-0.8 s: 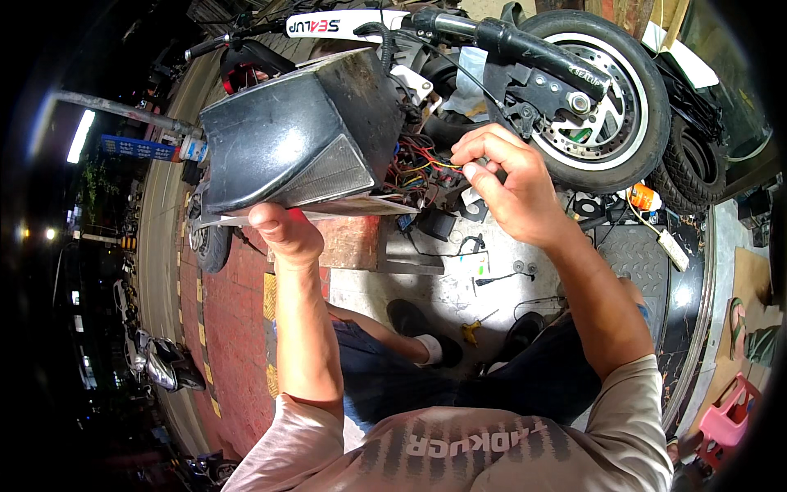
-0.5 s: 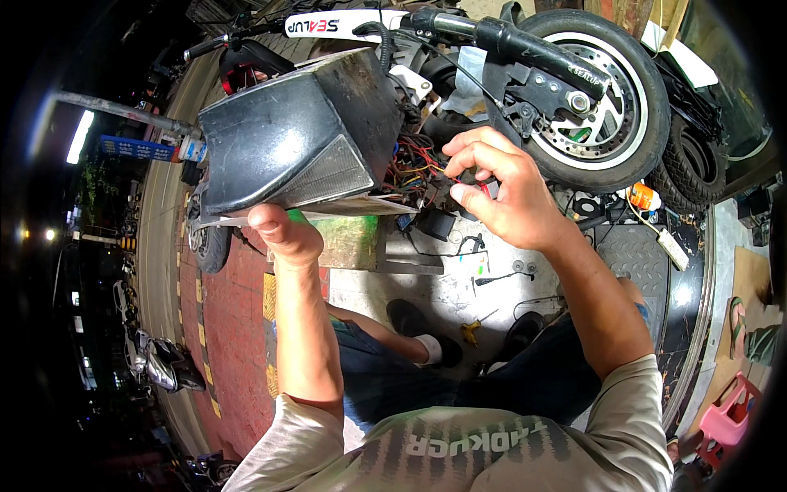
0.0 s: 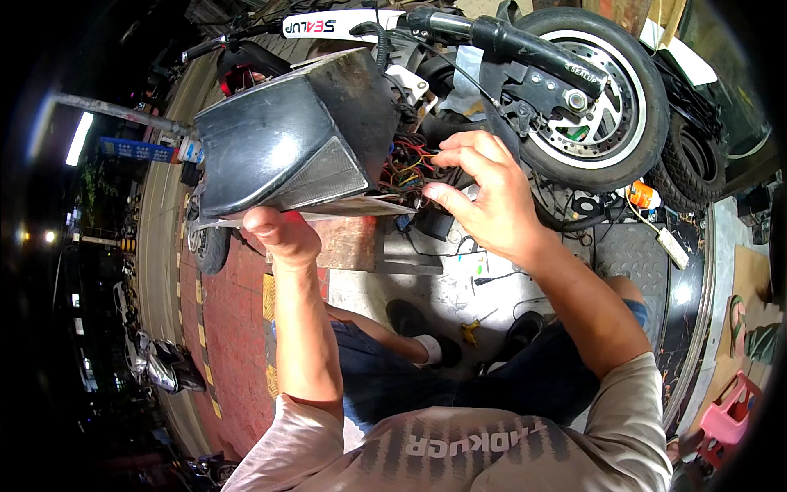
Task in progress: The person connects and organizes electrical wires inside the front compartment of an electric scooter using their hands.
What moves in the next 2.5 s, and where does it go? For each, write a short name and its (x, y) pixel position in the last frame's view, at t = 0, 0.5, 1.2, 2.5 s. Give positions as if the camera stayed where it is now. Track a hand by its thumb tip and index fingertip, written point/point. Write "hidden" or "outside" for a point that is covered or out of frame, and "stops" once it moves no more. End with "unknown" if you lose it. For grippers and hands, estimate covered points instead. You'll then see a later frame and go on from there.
black plastic compartment cover: (296, 135) (295, 137) (297, 141) (334, 189)
bundle of multicolored wires: (412, 161) (427, 167) (450, 175) (451, 216)
left hand: (252, 229)/(235, 153) (236, 232)/(233, 150) (238, 243)/(237, 160) (404, 266)/(434, 228)
right hand: (433, 190)/(444, 166) (470, 174)/(475, 171) (524, 181)/(525, 177) (474, 235)/(459, 217)

